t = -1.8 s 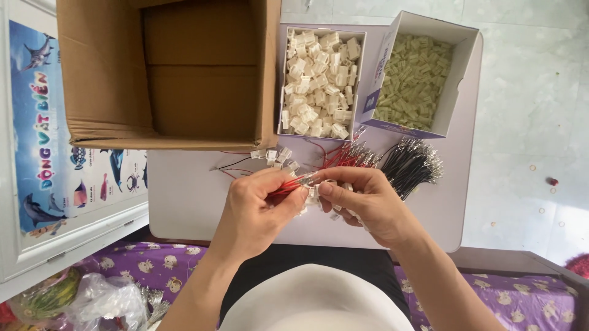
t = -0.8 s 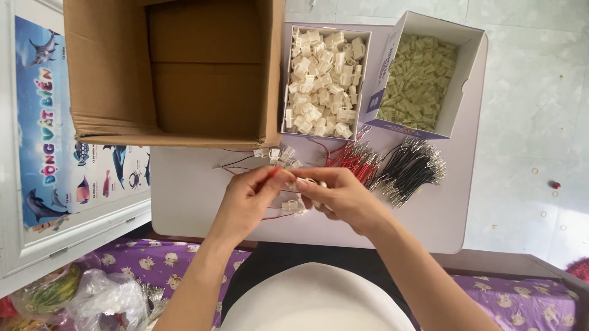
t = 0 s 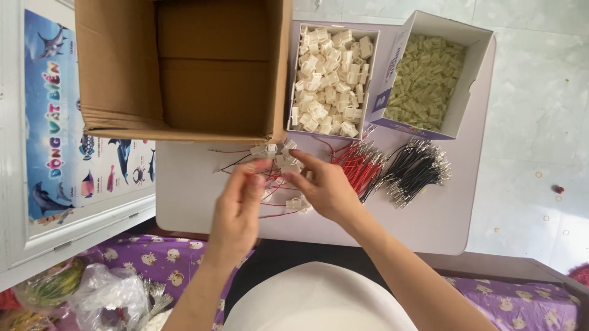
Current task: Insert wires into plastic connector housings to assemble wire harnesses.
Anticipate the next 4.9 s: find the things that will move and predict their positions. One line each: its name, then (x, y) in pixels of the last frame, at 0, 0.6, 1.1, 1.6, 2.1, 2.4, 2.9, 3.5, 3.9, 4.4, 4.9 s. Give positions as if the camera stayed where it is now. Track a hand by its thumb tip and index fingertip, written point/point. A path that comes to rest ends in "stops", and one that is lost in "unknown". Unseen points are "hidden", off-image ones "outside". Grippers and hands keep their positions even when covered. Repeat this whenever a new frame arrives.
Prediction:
bunch of red wires: (267, 174) (369, 166) (366, 161) (362, 163) (352, 159) (351, 172) (345, 172) (336, 177) (332, 176) (334, 181) (333, 184)
handful of white connector housings: hidden hidden (382, 206) (381, 195) (380, 203) (405, 203) (405, 203) (394, 201) (402, 212) (398, 213) (389, 219)
left hand: (252, 175)/(263, 166) (363, 174)/(352, 167) (368, 168)/(360, 165) (367, 163)/(371, 168) (367, 165)/(370, 165) (368, 182)/(369, 183) (364, 182)/(361, 181) (348, 191)/(341, 186) (352, 190)/(346, 188) (353, 192)/(345, 193) (355, 192)/(337, 199)
right hand: (285, 176)/(293, 153) (378, 191)/(370, 185) (377, 180)/(369, 175) (378, 167)/(369, 165) (371, 177)/(360, 180) (402, 165)/(387, 165) (396, 173)/(383, 169) (385, 191)/(372, 173) (391, 186)/(368, 168) (383, 192)/(369, 176) (372, 192)/(358, 188)

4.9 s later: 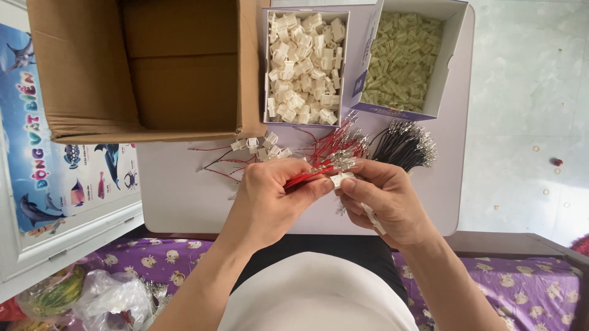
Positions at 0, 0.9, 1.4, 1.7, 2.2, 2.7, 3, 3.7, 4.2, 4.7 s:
bunch of red wires: (306, 177) (239, 165) (268, 174) (284, 181) (296, 187) (299, 185) (305, 184) (305, 181) (301, 178) (305, 175)
handful of white connector housings: (366, 207) hidden hidden (383, 201) (367, 204) (367, 206) (364, 206) (359, 203) (359, 205) (354, 202)
left hand: (327, 182)/(311, 191) (242, 165)/(242, 173) (287, 185)/(287, 182) (300, 192)/(296, 194) (312, 195)/(305, 189) (317, 198)/(310, 205) (321, 201)/(314, 207) (328, 195)/(320, 202) (324, 190)/(318, 201) (319, 181)/(311, 192)
right hand: (348, 181)/(334, 179) (298, 188)/(300, 162) unknown

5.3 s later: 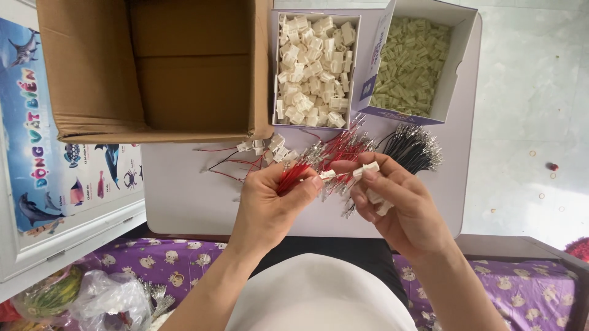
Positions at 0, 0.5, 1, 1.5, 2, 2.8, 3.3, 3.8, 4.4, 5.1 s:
bunch of red wires: (294, 176) (309, 178) (309, 179) (310, 178) (307, 175) (304, 177) (304, 177) (314, 180) (311, 174) (305, 173)
handful of white connector housings: (376, 191) (375, 194) (370, 196) (362, 198) (374, 187) (373, 201) (373, 199) (375, 204) (364, 202) (370, 180)
left hand: (316, 179)/(317, 187) (322, 190)/(317, 202) (323, 192)/(314, 203) (328, 184)/(319, 194) (326, 180)/(320, 188) (326, 191)/(321, 188) (327, 186)/(312, 191) (337, 188)/(317, 200) (335, 184)/(319, 198) (323, 181)/(323, 185)
right hand: (371, 172)/(361, 158) (365, 198)/(357, 179) (350, 203)/(343, 186) (339, 203)/(335, 186) (376, 179)/(364, 162) (366, 187)/(346, 170) (366, 197)/(352, 179) (373, 190)/(350, 177) (362, 187)/(340, 177) (373, 187)/(364, 154)

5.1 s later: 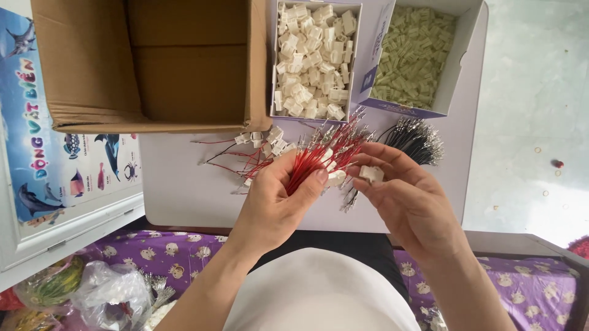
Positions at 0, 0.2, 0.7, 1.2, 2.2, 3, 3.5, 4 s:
bunch of red wires: (305, 167) (301, 169) (302, 170) (301, 170) (297, 172) (287, 171) (182, 163) (158, 170)
handful of white connector housings: (371, 175) (368, 173) (368, 179) (357, 182) (355, 187) hidden hidden hidden
red wires with white connectors attached: hidden hidden hidden hidden hidden (326, 187) (276, 175) (267, 163)
left hand: (323, 175)/(323, 179) (324, 180)/(321, 179) (325, 183)/(319, 187) (327, 184)/(322, 187) (324, 186)/(321, 188) (308, 185)/(308, 189) (200, 165)/(218, 167) (170, 171)/(190, 173)
right hand: (374, 182)/(365, 149) (373, 182)/(363, 156) (384, 187)/(367, 160) (368, 188)/(353, 167) (370, 189)/(350, 171) (341, 179)/(323, 148) (283, 177)/(275, 168) (269, 171)/(267, 150)

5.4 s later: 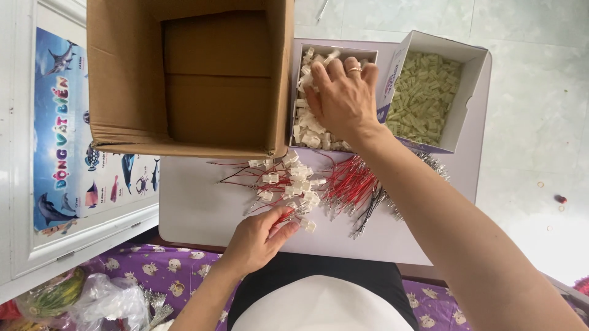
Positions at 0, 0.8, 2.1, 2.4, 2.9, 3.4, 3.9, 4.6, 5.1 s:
bunch of red wires: (283, 217) (274, 200) (295, 179) (308, 188) (308, 191) (311, 193) (308, 194) (304, 194) (304, 195)
handful of white connector housings: (342, 78) (343, 95) (361, 210) (362, 207) (363, 224) (366, 229) (360, 227) (357, 231) (356, 232)
left hand: (294, 225)/(289, 211) (294, 208)/(293, 211) (320, 193)/(322, 192) (324, 196)/(315, 203) (320, 202)/(304, 209) (324, 205)/(307, 210) (320, 207)/(314, 209) stops
right hand: (310, 85)/(317, 67) (317, 86)/(317, 87) (356, 183)/(337, 169) (362, 173)/(348, 186) (344, 189)/(349, 202) (341, 191)/(339, 204) (337, 191)/(338, 203) (337, 191)/(339, 207) (335, 193)/(332, 207)

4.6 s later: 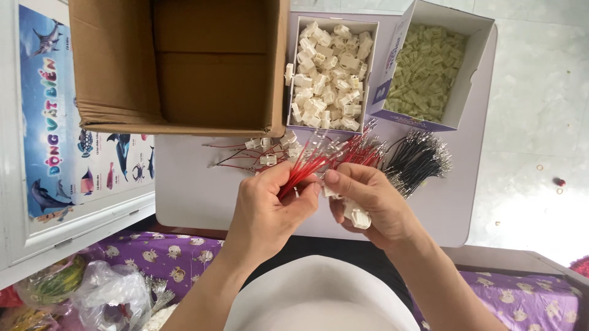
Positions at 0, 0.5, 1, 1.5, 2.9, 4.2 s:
handful of white connector housings: (355, 212) (354, 213) (372, 190) (373, 191) (349, 201) (349, 200)
right hand: (334, 171)/(336, 188) (333, 173)/(330, 189) (360, 168)/(349, 170) (358, 168)/(349, 172) (352, 166)/(346, 168) (346, 165)/(348, 172)

